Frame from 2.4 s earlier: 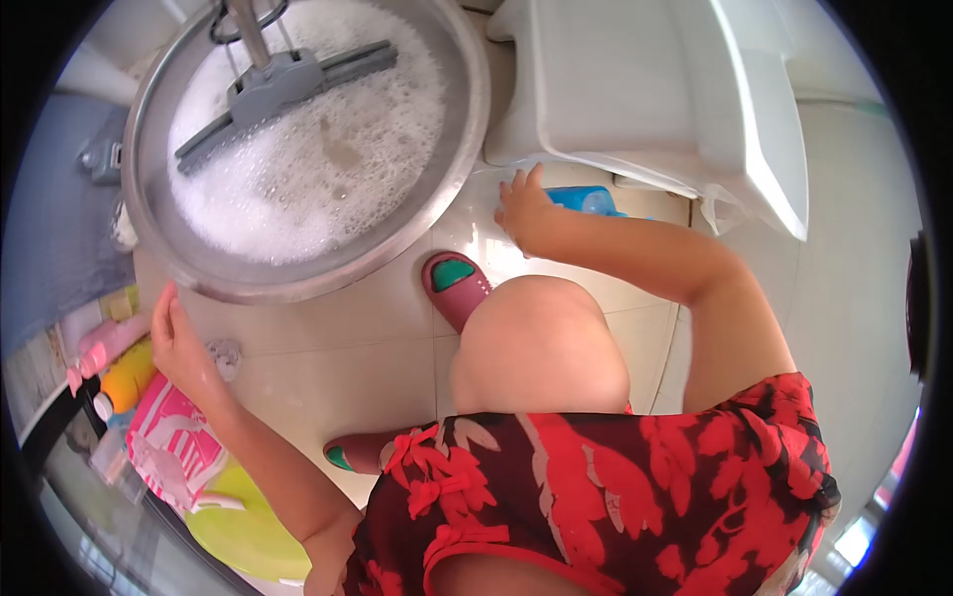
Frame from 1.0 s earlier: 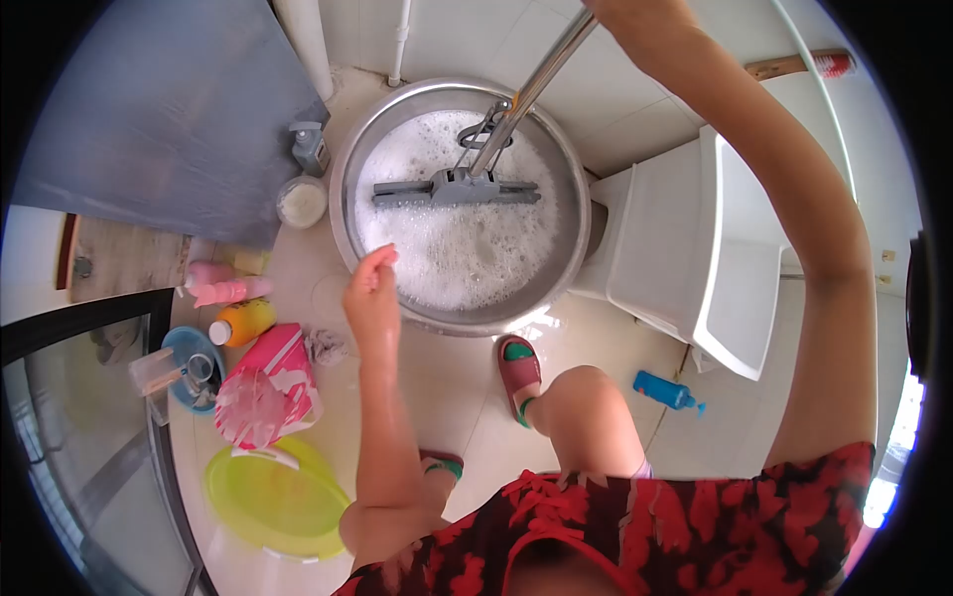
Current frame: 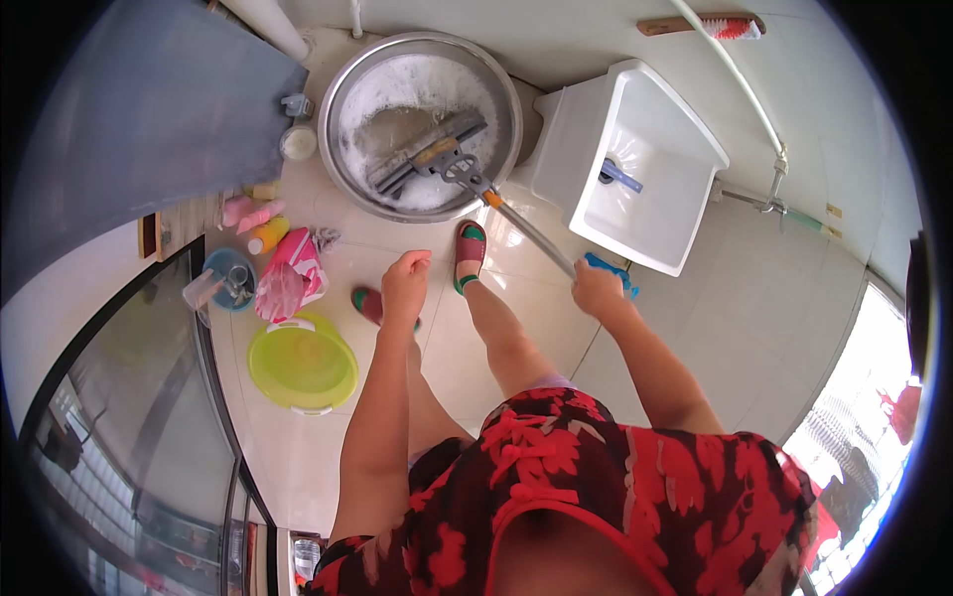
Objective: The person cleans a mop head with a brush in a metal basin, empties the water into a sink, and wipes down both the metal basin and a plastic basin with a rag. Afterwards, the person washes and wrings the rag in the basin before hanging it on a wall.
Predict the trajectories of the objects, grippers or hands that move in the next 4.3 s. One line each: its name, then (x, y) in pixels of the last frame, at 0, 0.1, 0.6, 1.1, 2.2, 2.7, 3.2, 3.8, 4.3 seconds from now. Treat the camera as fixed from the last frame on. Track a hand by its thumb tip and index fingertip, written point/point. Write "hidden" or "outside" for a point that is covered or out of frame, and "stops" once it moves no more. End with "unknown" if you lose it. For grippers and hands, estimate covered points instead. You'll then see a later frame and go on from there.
grey sponge mop with metal handle: (488, 197) (489, 200) (471, 209) (476, 210) (456, 222) (436, 215) (434, 197) (449, 165) (423, 212)
left hand: (423, 261)/(425, 256) (427, 251)/(429, 246) (466, 169)/(447, 153) (488, 154)/(473, 155) (454, 151)/(447, 156) (427, 166)/(430, 172) (441, 184)/(442, 190) (453, 197)/(462, 201) (429, 203)/(452, 206)
right hand: (578, 289)/(582, 270) (580, 309)/(581, 283) (575, 399)/(576, 394) (563, 389)/(568, 394) (539, 394)/(545, 396) (457, 251)/(467, 260) (465, 265)/(471, 259) (444, 190)/(448, 168) (622, 174)/(627, 171)

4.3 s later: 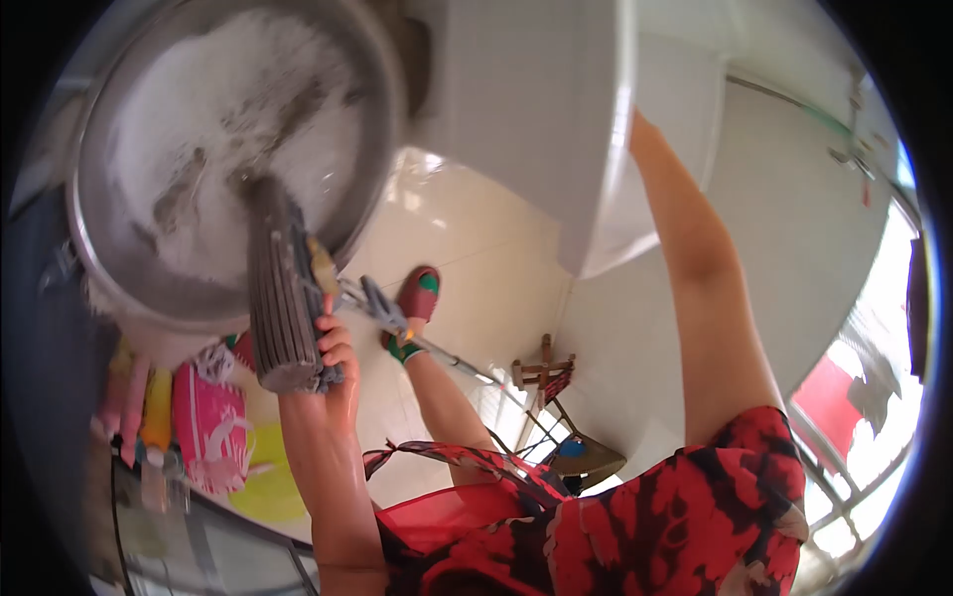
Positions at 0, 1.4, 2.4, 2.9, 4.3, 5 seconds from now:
grey sponge mop with metal handle: (298, 291) (275, 297) (324, 234) stops
small blue scrub brush: hidden (343, 304) (318, 253) (303, 213) (282, 163) (306, 232)
left hand: (289, 331)/(330, 296) (270, 334)/(293, 315) (348, 268)/(358, 255) (348, 267)/(362, 254) (363, 267)/(371, 262) (365, 262)/(374, 255)
right hand: (597, 91)/(600, 83) (297, 311)/(300, 279) (303, 266)/(300, 242) (290, 225)/(297, 208) (271, 179)/(277, 168) (307, 239)/(300, 217)

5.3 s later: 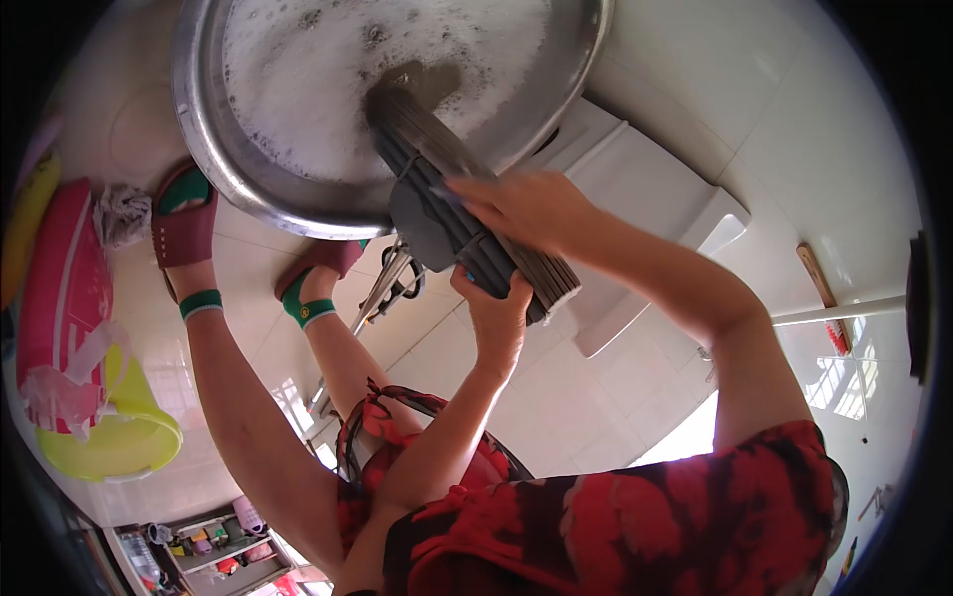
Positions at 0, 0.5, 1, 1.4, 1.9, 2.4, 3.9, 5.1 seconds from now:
grey sponge mop with metal handle: (454, 216) (457, 211) (465, 217) (471, 225) (465, 225) stops
small blue scrub brush: (451, 194) (533, 269) (515, 261) (412, 109) (430, 161) (491, 292) (478, 298) (513, 307)
left hand: (520, 272)/(473, 260) (514, 273)/(472, 260) (511, 275)/(471, 262) (506, 270)/(465, 257) (490, 273)/(459, 259) (474, 267)/(456, 256) (459, 273)/(442, 259) (506, 282)/(466, 265)
right hand: (476, 212)/(463, 186) (561, 292)/(541, 260) (558, 283)/(535, 249) (438, 128)/(429, 106) (472, 159)/(456, 142) (557, 288)/(537, 253) (542, 294)/(519, 254) (564, 317)/(534, 283)

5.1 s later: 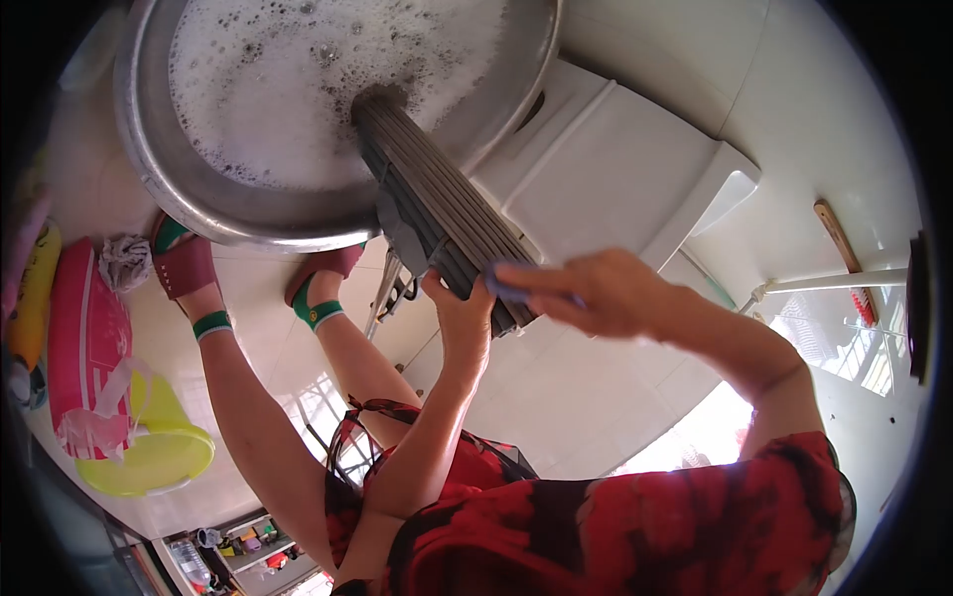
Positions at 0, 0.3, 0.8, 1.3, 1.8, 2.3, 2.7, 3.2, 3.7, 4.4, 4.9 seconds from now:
grey sponge mop with metal handle: (432, 216) (435, 222) (437, 226) (447, 245) (403, 232) (372, 228) (465, 296) (539, 360) (538, 418) (587, 461) (601, 461)
small blue scrub brush: (518, 288) (398, 148) (569, 183) (700, 234) (636, 207) hidden hidden hidden hidden hidden hidden
left hand: (484, 273)/(448, 258) (467, 273)/(438, 257) (444, 276)/(429, 258) (417, 268)/(452, 264) (308, 257)/(306, 235) (401, 240)/(363, 210) (439, 270)/(304, 206) (596, 319)/(568, 299) (571, 315)/(538, 314) (615, 495)/(574, 507) (518, 512)/(503, 547)
right hand: (541, 307)/(505, 275) (407, 161)/(388, 137) outside (734, 265)/(745, 256) (422, 334)/(424, 306) (363, 346)/(366, 339) (458, 400)/(461, 399) (498, 428)/(493, 421) (504, 513)/(504, 499) (525, 538)/(524, 520) (519, 525)/(523, 507)

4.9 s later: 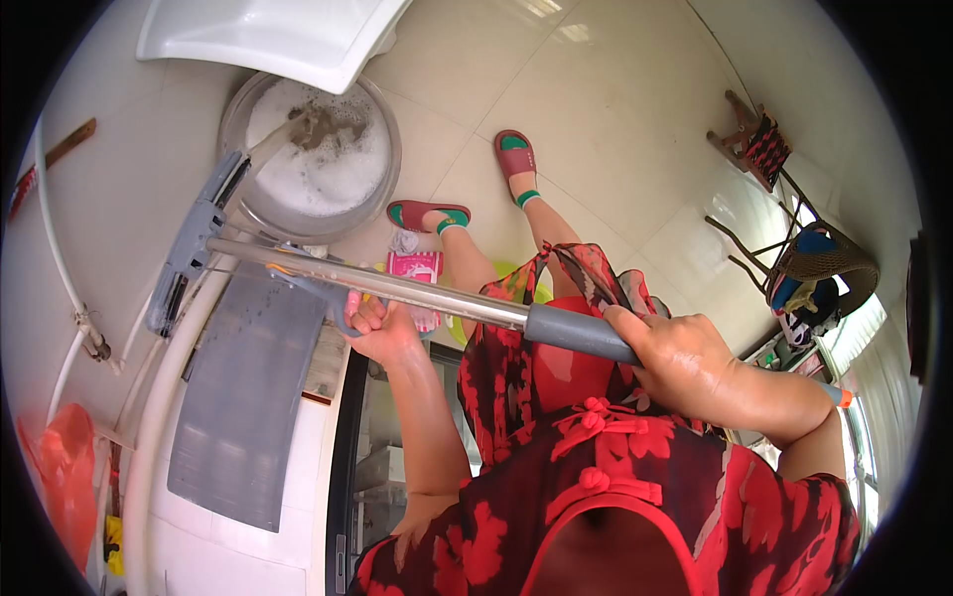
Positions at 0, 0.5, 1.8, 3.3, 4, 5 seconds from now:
grey sponge mop with metal handle: (320, 270) (317, 268) (329, 175) (331, 205) (324, 227) (321, 235)
left hand: (345, 309)/(363, 334) (300, 325)/(317, 330) (324, 184)/(321, 197) (254, 228)/(273, 235) (339, 300)/(360, 302) (307, 311)/(328, 312)
right hand: (646, 358)/(623, 316) (641, 355)/(619, 318) (473, 292)/(478, 312) (539, 364)/(566, 332) (593, 356)/(606, 325) (635, 345)/(636, 311)

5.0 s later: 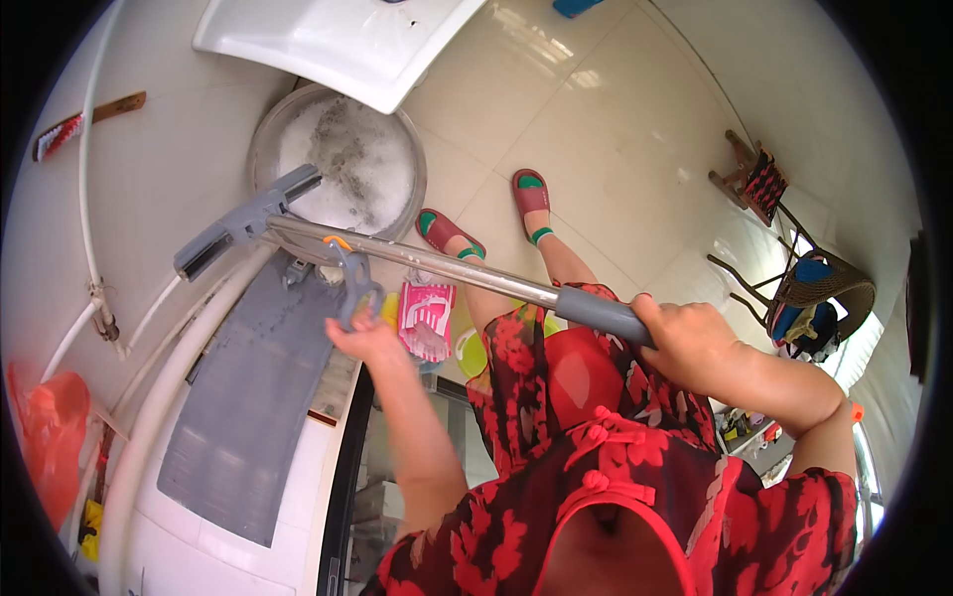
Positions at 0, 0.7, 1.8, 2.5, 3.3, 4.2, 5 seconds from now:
grey sponge mop with metal handle: (357, 244) (358, 253) (391, 297) (681, 205) (726, 151) stops
large round metal basin: (337, 167) (337, 167) (337, 167) (337, 167) (337, 167) (339, 186) (321, 207)
left hand: (330, 322)/(351, 324) (369, 318)/(391, 328) (264, 305)/(277, 293) (388, 275)/(393, 270) (377, 309)/(381, 308) (269, 231)/(280, 230) (257, 300)/(267, 295)
right hand: (650, 350)/(651, 317) (642, 352)/(643, 322) (720, 395)/(720, 367) (823, 362)/(820, 344) (758, 198)/(755, 182) (394, 109)/(412, 117) (393, 127)/(409, 144)

